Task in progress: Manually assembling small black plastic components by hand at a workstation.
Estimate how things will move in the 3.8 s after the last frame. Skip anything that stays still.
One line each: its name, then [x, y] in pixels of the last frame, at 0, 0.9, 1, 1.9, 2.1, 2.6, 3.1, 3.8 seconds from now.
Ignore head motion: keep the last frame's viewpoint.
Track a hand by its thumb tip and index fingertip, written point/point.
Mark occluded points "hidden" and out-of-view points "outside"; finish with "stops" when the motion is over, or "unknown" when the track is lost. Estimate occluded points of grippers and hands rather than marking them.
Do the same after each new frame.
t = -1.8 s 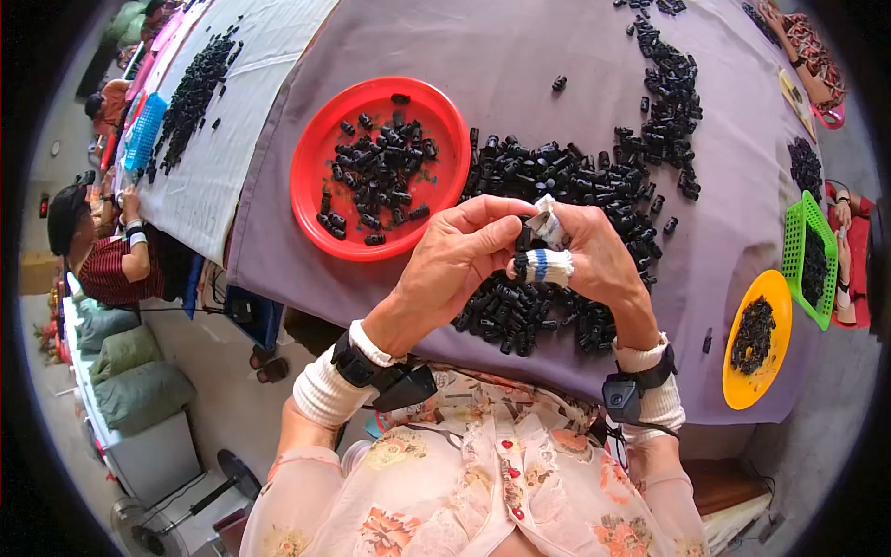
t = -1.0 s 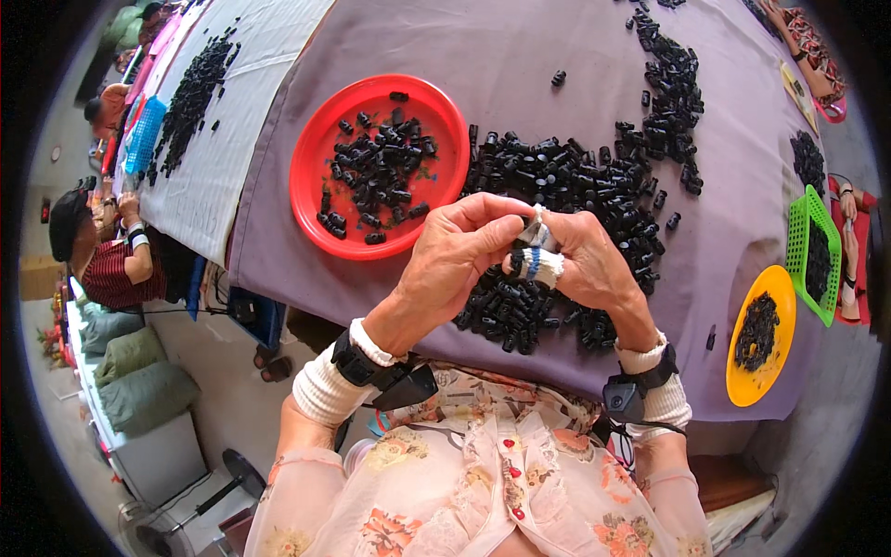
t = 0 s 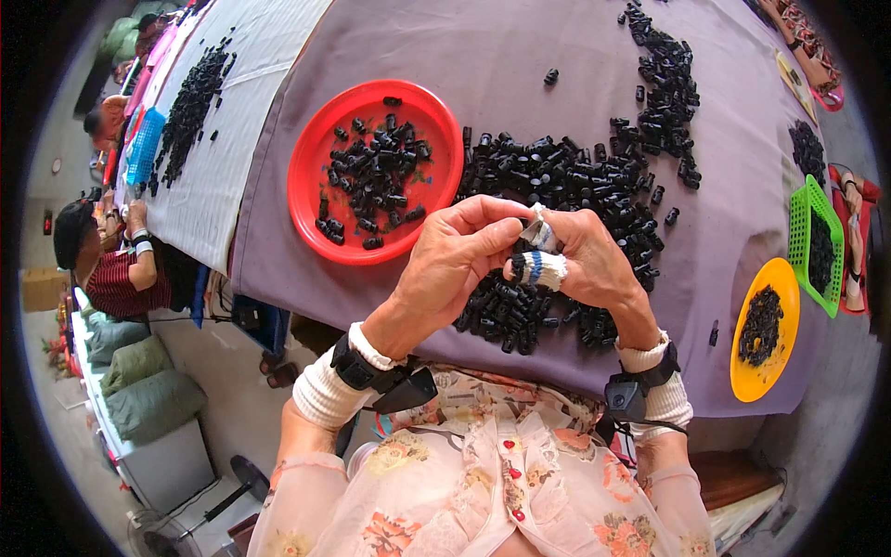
small black plastic component: [522, 235] [514, 228] [498, 228] [509, 237] stops
left hand: [510, 218]/[525, 211] [505, 207]/[520, 195] [486, 206]/[503, 191] [495, 222]/[512, 211] stops
right hand: [511, 268]/[523, 248] [525, 260]/[534, 233] [517, 256]/[522, 226] [513, 266]/[527, 242] [506, 270]/[524, 238] [503, 267]/[520, 239] [507, 267]/[521, 244] [502, 265]/[516, 248]

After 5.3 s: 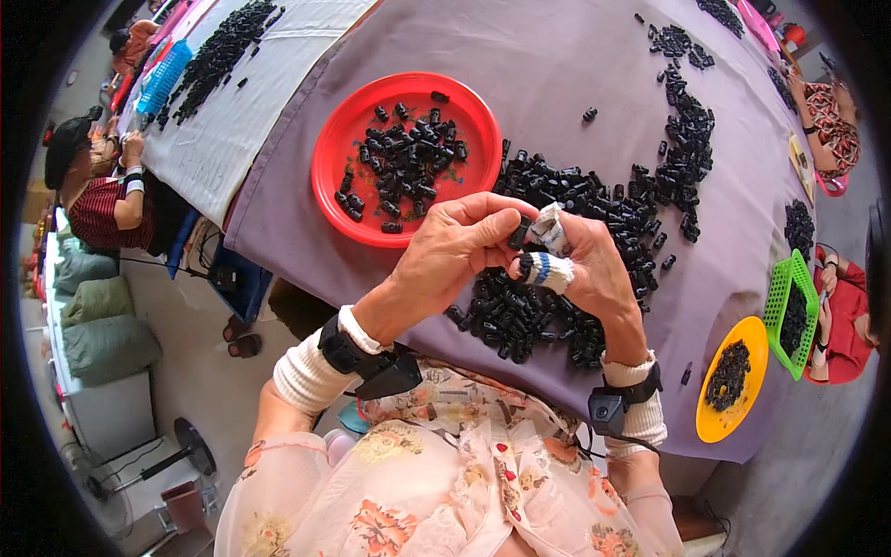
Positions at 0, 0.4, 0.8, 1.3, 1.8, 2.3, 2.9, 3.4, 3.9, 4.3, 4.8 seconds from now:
small black plastic component: [519, 233] [520, 238] [520, 241] [520, 244] [435, 186] hidden hidden hidden hidden hidden hidden
small black plastic component: hidden hidden hidden hidden hidden hidden [556, 224] [537, 235] [538, 247] [543, 258] [537, 241]
left hand: [504, 208]/[527, 209] [509, 218]/[529, 217] [511, 221]/[527, 220] [512, 223]/[528, 222] [436, 175]/[445, 168] [553, 227]/[548, 210] [542, 214]/[550, 202] [518, 222]/[525, 215] [524, 231]/[524, 236] [533, 236]/[540, 246] [521, 231]/[539, 220]
right hand: [512, 264]/[531, 244] [509, 267]/[529, 247] [508, 269]/[522, 249] [511, 269]/[527, 251] [579, 252]/[586, 247] [624, 246]/[623, 248] [566, 250]/[580, 243] [541, 251]/[551, 235] [551, 256]/[557, 230] [563, 259]/[559, 234] [547, 264]/[565, 243]

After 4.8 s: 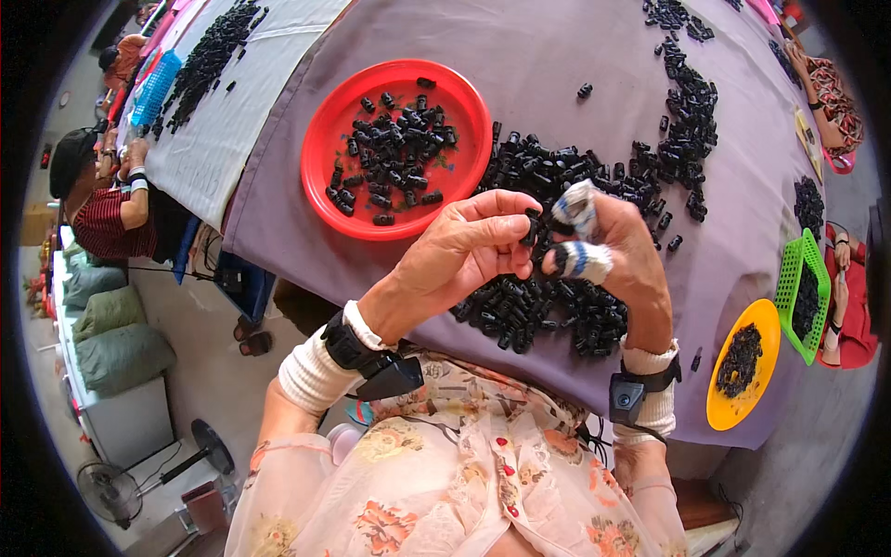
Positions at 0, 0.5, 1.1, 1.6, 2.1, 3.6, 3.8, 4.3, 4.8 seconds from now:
left hand: [512, 218]/[532, 206] [517, 213]/[535, 202] [522, 215]/[544, 202] [523, 211]/[543, 202] [525, 207]/[548, 200] [532, 207]/[549, 195] [529, 211]/[544, 199] stops
right hand: [542, 252]/[562, 229] [526, 262]/[548, 234] [526, 261]/[545, 236] [523, 257]/[540, 235] [523, 259]/[546, 235] [525, 256]/[551, 234] [522, 260]/[550, 234] [522, 261]/[546, 236] [520, 261]/[540, 242]

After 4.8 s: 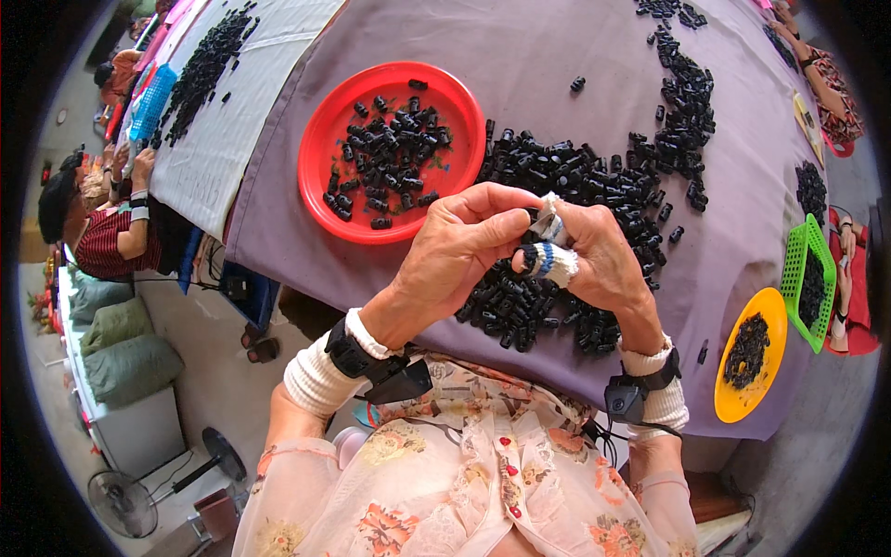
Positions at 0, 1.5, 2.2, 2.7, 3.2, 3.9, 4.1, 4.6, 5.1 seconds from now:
left hand: [516, 211]/[533, 197] [512, 213]/[531, 201] [506, 214]/[528, 202] [512, 216]/[532, 204] [515, 225]/[529, 204] [497, 210]/[520, 196] [496, 214]/[518, 200] [502, 219]/[522, 203] [501, 220]/[517, 207]

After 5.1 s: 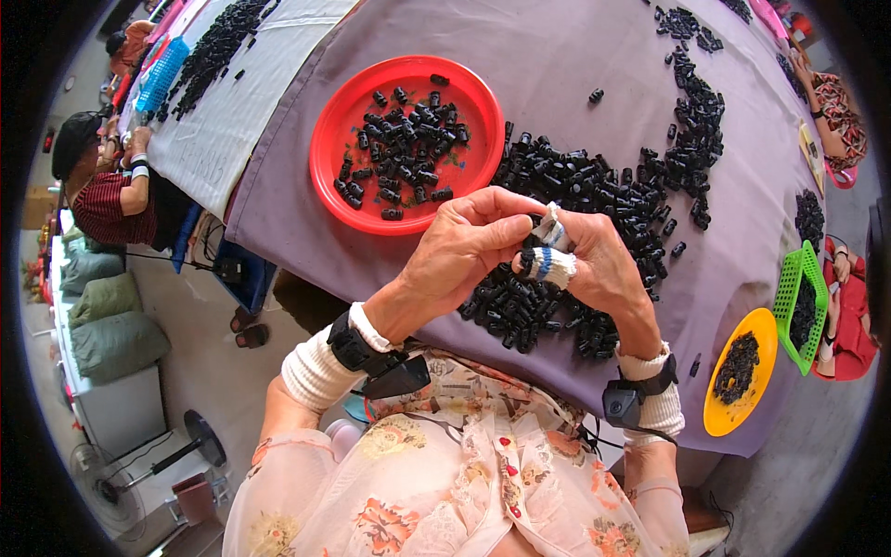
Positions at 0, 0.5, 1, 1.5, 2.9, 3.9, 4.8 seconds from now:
small black plastic component: [533, 233] [535, 234] [535, 232] [537, 235] [534, 229] [510, 216] [482, 244]
left hand: [520, 221]/[535, 209] [522, 220]/[536, 208] [521, 218]/[538, 207] [524, 218]/[543, 208] [522, 224]/[539, 203] [493, 193]/[516, 189] [466, 223]/[489, 216]
right hand: [524, 262]/[542, 248] [526, 263]/[545, 244] [525, 263]/[543, 245] [526, 265]/[546, 243] [528, 258]/[540, 238] [512, 248]/[536, 226] [476, 271]/[490, 249]

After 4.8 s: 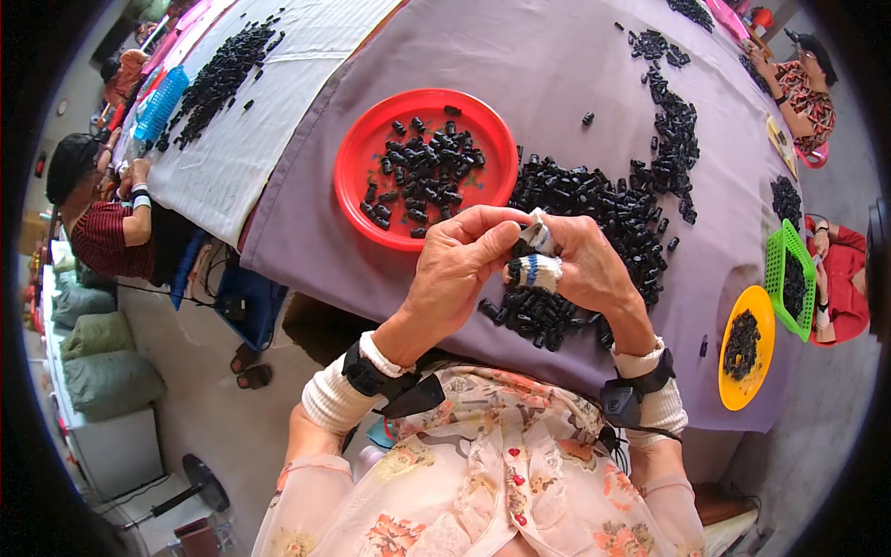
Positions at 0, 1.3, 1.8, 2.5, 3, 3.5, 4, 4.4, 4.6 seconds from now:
small black plastic component: hidden hidden hidden [580, 217] [574, 207] [575, 203] [564, 204] stops
left hand: [508, 223]/[524, 217] [445, 183]/[445, 162] [582, 296]/[587, 286] [570, 223]/[573, 203] [569, 214]/[568, 191] [565, 200]/[568, 184] [559, 195]/[563, 181] [555, 194]/[560, 173] [550, 196]/[559, 178]
right hand: [516, 267]/[523, 249] [636, 230]/[638, 228] [641, 242]/[637, 244] [586, 224]/[586, 217] [586, 224]/[587, 215] [583, 223]/[586, 209] [572, 223]/[578, 206] [567, 223]/[575, 206] [563, 224]/[571, 209]

